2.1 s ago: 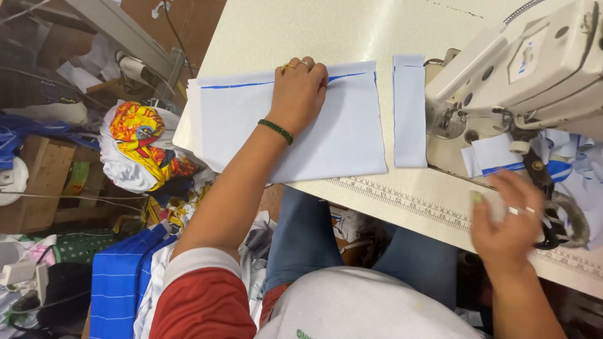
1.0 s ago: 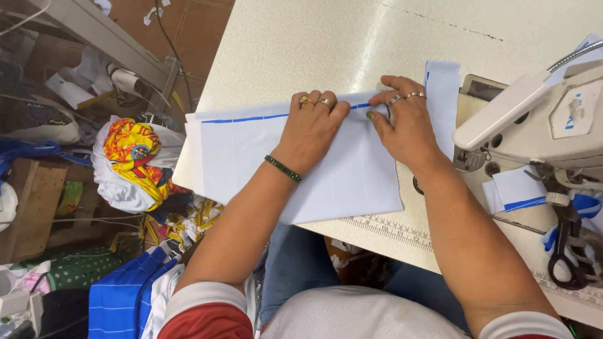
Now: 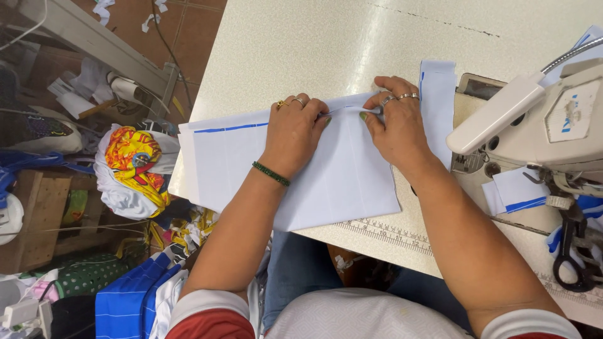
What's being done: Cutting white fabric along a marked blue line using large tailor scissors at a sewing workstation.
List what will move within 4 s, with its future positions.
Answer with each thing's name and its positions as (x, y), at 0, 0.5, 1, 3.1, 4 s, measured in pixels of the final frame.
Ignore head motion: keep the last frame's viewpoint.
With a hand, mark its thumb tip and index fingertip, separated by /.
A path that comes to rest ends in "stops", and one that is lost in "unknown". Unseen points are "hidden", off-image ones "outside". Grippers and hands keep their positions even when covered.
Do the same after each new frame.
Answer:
large white fabric panel with blue line: (292, 162) (290, 164) (292, 165) (306, 192) (316, 180)
large black tailor scissors: (575, 243) (575, 243) (575, 243) outside (429, 284)
white fabric strip with blue mark: (437, 109) (437, 109) (441, 97) hidden hidden
left hand: (324, 118)/(323, 112) (325, 115)/(324, 108) (329, 112)/(332, 109) (379, 255)/(384, 184) (339, 206)/(302, 150)
right hand: (369, 113)/(369, 109) (373, 114)/(375, 113) (402, 119)/(415, 96) outside/(598, 296) outside/(435, 297)

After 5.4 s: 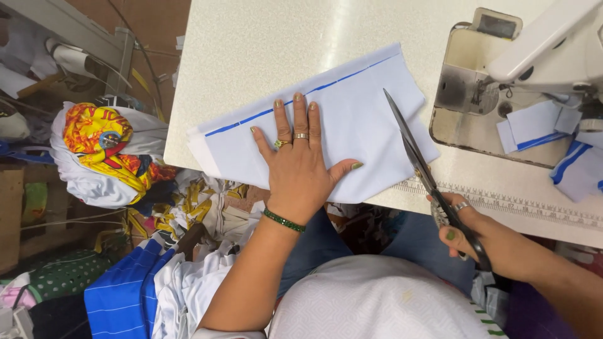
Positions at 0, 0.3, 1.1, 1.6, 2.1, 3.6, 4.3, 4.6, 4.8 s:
large white fabric panel with blue line: (318, 130) (319, 128) (311, 131) (312, 132) (306, 139) (374, 139) (370, 136) (365, 137) (364, 135)
large black tailor scissors: (432, 184) (435, 186) (417, 148) (412, 134) (409, 122) (466, 244) (457, 240) (450, 216) (448, 215)
left hand: (360, 161)/(313, 102) (360, 160)/(313, 102) (360, 160)/(312, 102) (360, 161)/(312, 103) (359, 160)/(313, 104) (386, 171)/(346, 109) (390, 172)/(347, 110) stops
right hand: (441, 227)/(437, 207) (442, 231)/(434, 211) (427, 183)/(414, 181) (424, 158)/(408, 168) (418, 146)/(419, 159) (493, 317)/(473, 268) (461, 294)/(459, 264) (464, 258)/(443, 232) (464, 254)/(442, 232)

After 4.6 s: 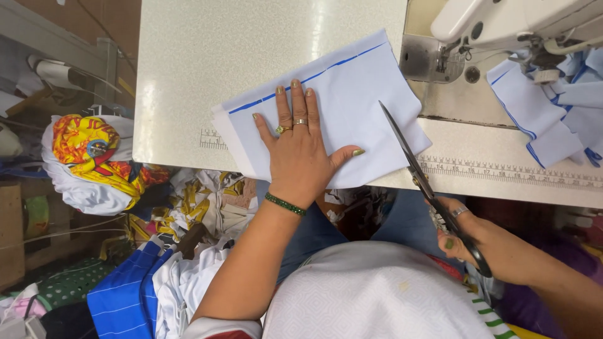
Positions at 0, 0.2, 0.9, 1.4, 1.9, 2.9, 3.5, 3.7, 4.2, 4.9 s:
large white fabric panel with blue line: (325, 115) (324, 114) (322, 117) (319, 118) (317, 119) (307, 119) (328, 117) stops
large black tailor scissors: (427, 188) (425, 187) (421, 177) (408, 150) (401, 132) (511, 187) (557, 201) (510, 220) (475, 216) (470, 214)
white fabric strip with blue stripe: hidden hidden hidden hidden hidden (452, 101) (527, 112) stops
left hand: (360, 148)/(309, 91) (362, 149)/(309, 89) (362, 149)/(308, 89) (363, 149)/(308, 89) (363, 149)/(308, 89) (359, 134)/(302, 75) (351, 118)/(311, 72) (313, 80)/(315, 58) (299, 77)/(319, 64) (335, 79)/(328, 63)
right hand: (441, 228)/(422, 205) (443, 225)/(422, 205) (425, 216)/(420, 200) (418, 187)/(415, 189) (408, 162)/(399, 157) (531, 214)/(502, 207) (540, 216)/(553, 223) (547, 262)/(525, 243) (528, 265)/(473, 237) (511, 275)/(476, 236)

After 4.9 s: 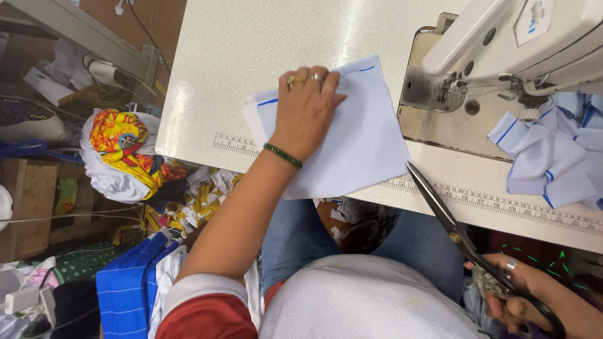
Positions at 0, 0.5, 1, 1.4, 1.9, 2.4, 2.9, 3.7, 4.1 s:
large white fabric panel with blue line: (332, 130) (339, 131) (337, 133) (340, 137) (342, 138) (341, 140) (340, 142) (336, 144) (321, 139)
large black tailor scissors: (464, 241) (438, 237) (421, 229) (416, 217) (419, 214) (415, 202) (409, 184) (397, 151) (436, 174)
left hand: (340, 98)/(334, 83) (362, 150)/(341, 103) (363, 152)/(335, 106) (372, 167)/(341, 112) (376, 175)/(343, 116) (378, 179)/(343, 117) (378, 180)/(345, 117) (379, 180)/(345, 116) (374, 162)/(337, 100)
right hand: (497, 308)/(469, 265) (457, 294)/(438, 260) (419, 279)/(424, 243) (417, 265)/(414, 240) (422, 255)/(416, 237) (410, 247)/(414, 224) (408, 223)/(408, 209) (401, 180)/(392, 183) (444, 214)/(425, 202)

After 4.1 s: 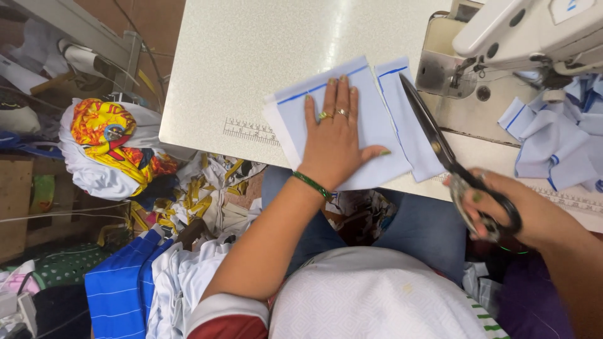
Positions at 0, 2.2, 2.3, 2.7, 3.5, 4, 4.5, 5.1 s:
large white fabric panel with blue line: (337, 127) (386, 92) (386, 92) (386, 92) (352, 119) (347, 121) (353, 117) (363, 133)
large black tailor scissors: (450, 162) (512, 122) (512, 122) (512, 122) (516, 127) (519, 128) (513, 125) (503, 118)
right hand: (462, 201)/(441, 190) outside outside outside (517, 183)/(526, 170) (521, 186)/(527, 172) (519, 177)/(537, 161) (527, 174)/(542, 142)

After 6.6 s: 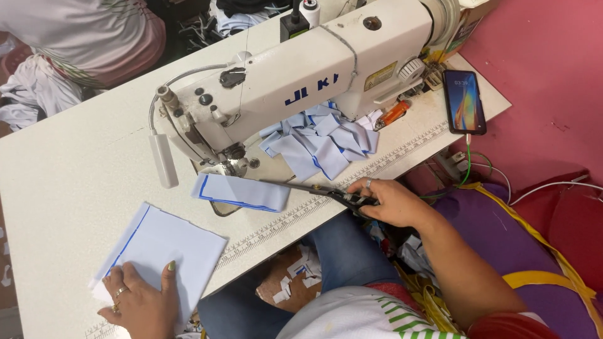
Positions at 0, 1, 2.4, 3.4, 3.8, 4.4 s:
large white fabric panel with blue line: (160, 264) (160, 263) (160, 264) (155, 266) (145, 275) (154, 273)
large black tailor scissors: (330, 192) (330, 190) (329, 190) (342, 193) (326, 252) (294, 263)
left hand: (169, 264)/(126, 266) (170, 264)/(127, 266) (169, 264)/(126, 267) (170, 264)/(129, 265) (185, 272)/(132, 262) (208, 275)/(142, 269)
right hand: (364, 210)/(349, 191) (362, 211)/(350, 193) (362, 211)/(350, 193) (368, 208)/(356, 192) (365, 278)/(340, 253) (335, 307)/(301, 270)

